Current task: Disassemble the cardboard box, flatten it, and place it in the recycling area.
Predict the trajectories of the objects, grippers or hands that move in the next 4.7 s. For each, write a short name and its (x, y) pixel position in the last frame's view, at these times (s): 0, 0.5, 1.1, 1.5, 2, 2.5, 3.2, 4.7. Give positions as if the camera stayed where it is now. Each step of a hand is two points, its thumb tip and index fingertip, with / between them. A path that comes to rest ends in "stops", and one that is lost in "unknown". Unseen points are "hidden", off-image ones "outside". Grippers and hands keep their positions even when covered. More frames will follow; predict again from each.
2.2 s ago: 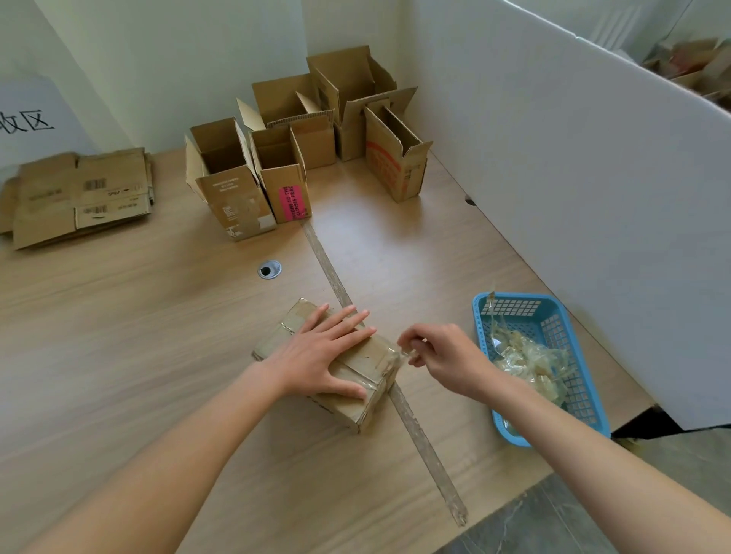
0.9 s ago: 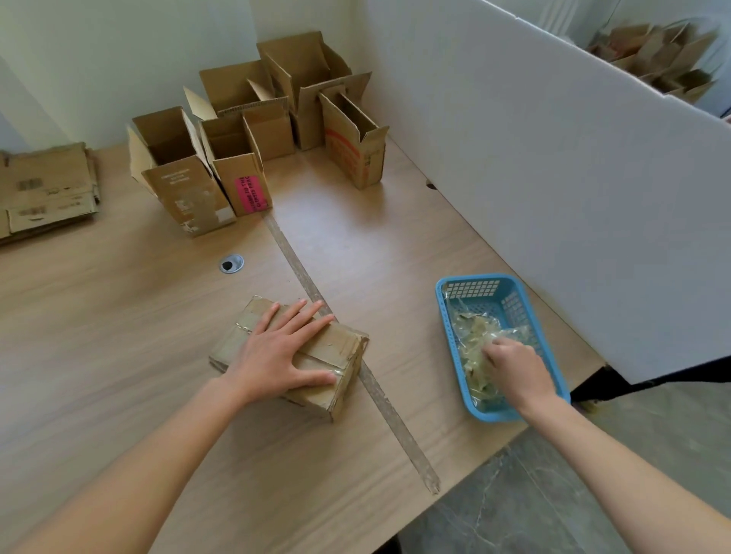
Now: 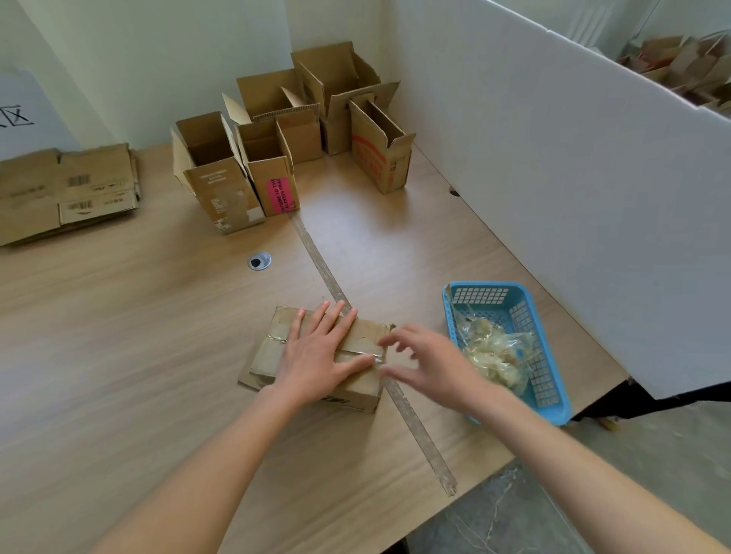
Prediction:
clear tape strip: (365, 355) (365, 355) (365, 355) (365, 355) (365, 355) (384, 342) (383, 333) (352, 307)
left hand: (373, 354)/(356, 304) (373, 389)/(356, 310) (376, 396)/(358, 312) (376, 369)/(364, 321) (365, 341)/(356, 344) (368, 343)/(362, 345) (361, 342)/(359, 345) (364, 377)/(360, 324)
right hand: (381, 370)/(381, 349) (390, 367)/(386, 368) (369, 370)/(379, 351) (384, 350)/(381, 356) (391, 339)/(387, 330) (380, 358)/(387, 336) (389, 346)/(384, 340) (366, 310)/(369, 309)

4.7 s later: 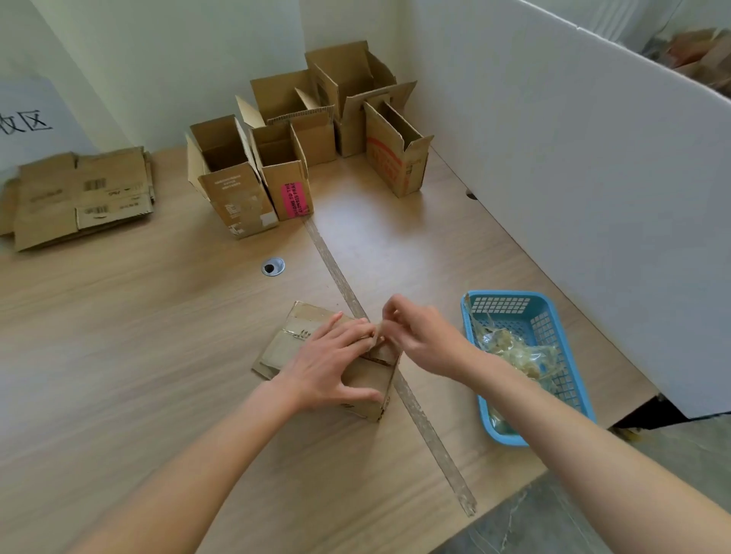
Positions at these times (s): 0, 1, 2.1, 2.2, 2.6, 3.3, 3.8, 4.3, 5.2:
cardboard box with black oval logo: (330, 359) (379, 410) (359, 398) (357, 399) (354, 399) (352, 397) (357, 399) (366, 400) (372, 402)
clear tape strip: (378, 336) (410, 352) hidden hidden hidden hidden hidden hidden hidden
clear tape strip: hidden hidden (408, 356) (408, 356) (408, 356) (408, 356) (411, 364) (436, 385) (446, 332)
left hand: (382, 394)/(377, 337) (349, 399)/(349, 356) (409, 408)/(376, 331) (406, 407)/(376, 330) (401, 410)/(376, 332) (395, 415)/(379, 337) (399, 414)/(381, 337) (401, 423)/(385, 340) (438, 391)/(406, 343)
right hand: (385, 324)/(388, 323) (453, 318)/(456, 319) (487, 339)/(463, 310) (413, 405)/(387, 371) (409, 415)/(408, 398) (402, 424)/(409, 409) (413, 421)/(414, 409) (447, 382)/(458, 374) (467, 314)/(452, 314)

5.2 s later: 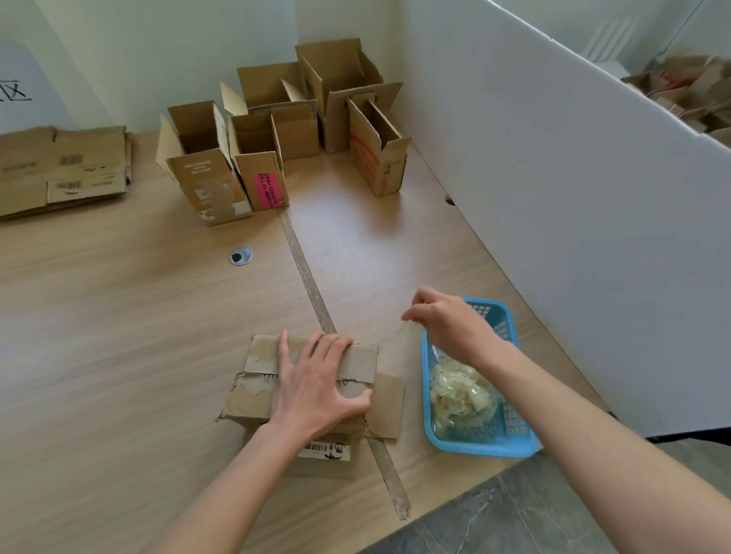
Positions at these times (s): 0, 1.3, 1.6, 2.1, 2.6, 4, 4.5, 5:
cardboard box with black oval logo: (308, 396) (312, 401) (309, 408) (282, 418) (288, 419) (272, 332) (294, 407) (295, 407)
clear tape strip: (395, 332) (483, 368) hidden hidden hidden hidden hidden hidden
left hand: (375, 389)/(352, 340) (378, 387)/(357, 336) (383, 382)/(353, 332) (324, 377)/(305, 341) (319, 368)/(290, 341) (205, 389)/(236, 346) (276, 401)/(264, 390) (284, 400)/(270, 361)
right hand: (416, 315)/(402, 314) (497, 372)/(481, 361) (448, 350)/(447, 351) (473, 340)/(476, 335) (330, 396)/(322, 341) (353, 303)/(345, 306) (321, 385)/(334, 351) (316, 385)/(326, 348)

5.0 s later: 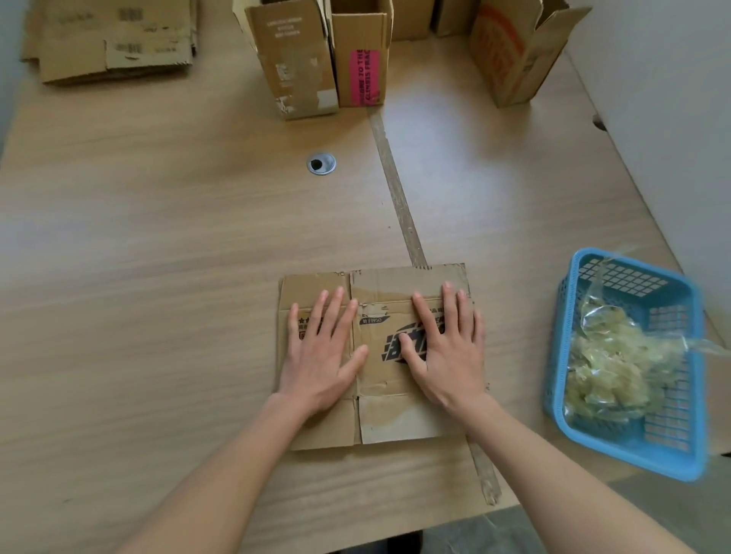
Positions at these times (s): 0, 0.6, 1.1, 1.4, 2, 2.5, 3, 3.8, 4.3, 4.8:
cardboard box with black oval logo: (377, 356) (370, 379) (326, 374) (101, 333) outside outside outside (101, 16) (107, 20) (108, 18)
left hand: (365, 346)/(351, 298) (345, 394)/(300, 350) (284, 393)/(236, 337) (27, 367)/outside outside outside outside (86, 12)/(78, 7) (104, 25)/(108, 0) outside
right hand: (404, 337)/(419, 294) (426, 386)/(437, 336) (376, 362)/(388, 308) (134, 329)/(175, 225) outside outside outside outside (114, 8)/outside outside

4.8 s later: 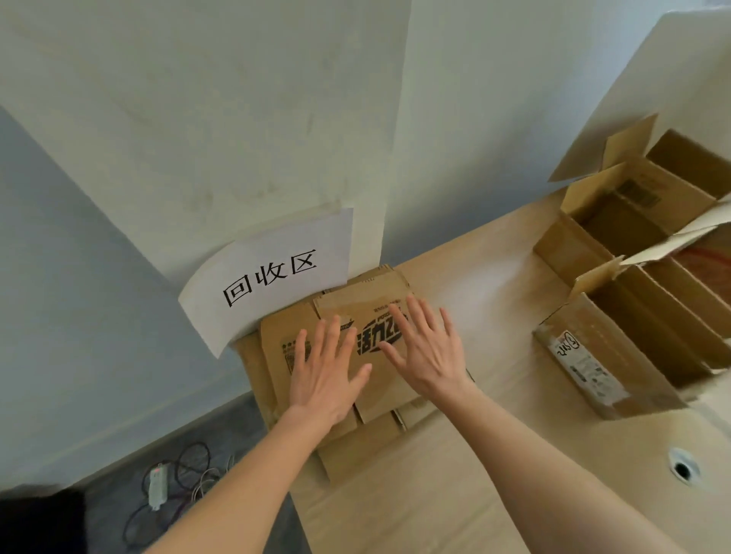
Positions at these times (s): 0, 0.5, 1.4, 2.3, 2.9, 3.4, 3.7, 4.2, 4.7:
brown cardboard box with white label: (617, 348) (617, 348) (617, 348) (617, 348) (617, 348) (635, 361) outside outside outside
left hand: (371, 361)/(349, 320) outside unknown
right hand: (381, 338)/(396, 301) outside unknown

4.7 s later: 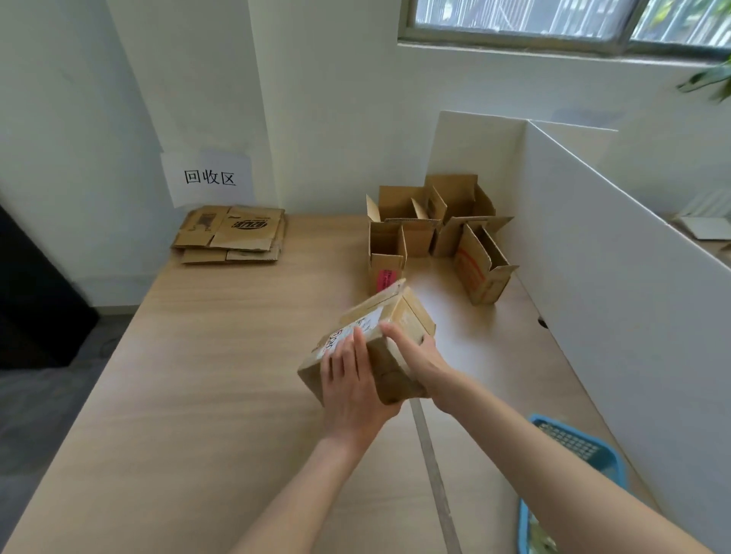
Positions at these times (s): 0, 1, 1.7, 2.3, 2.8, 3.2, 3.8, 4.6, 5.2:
brown cardboard box with white label: (368, 346) (359, 430) (373, 444) (376, 446) (383, 453) (384, 455) (393, 470) (388, 465) (400, 434)
clear tape strip: hidden (399, 408) (427, 438) (431, 429) (439, 459) (450, 433) (448, 433) (448, 444) (482, 461)
left hand: (410, 400)/(356, 329) (385, 447)/(389, 376) (412, 460)/(413, 391) (414, 467)/(419, 398) (423, 474)/(426, 404) (424, 477)/(430, 406) (443, 487)/(436, 416) (420, 466)/(430, 431) (437, 491)/(438, 444)
right hand: (379, 323)/(412, 333) (403, 440)/(403, 407) (433, 452)/(434, 445) (476, 416)/(479, 422) (442, 468)/(442, 471) (462, 440)/(463, 451) (448, 457)/(452, 431) (454, 453)/(448, 444) (488, 451)/(481, 446)

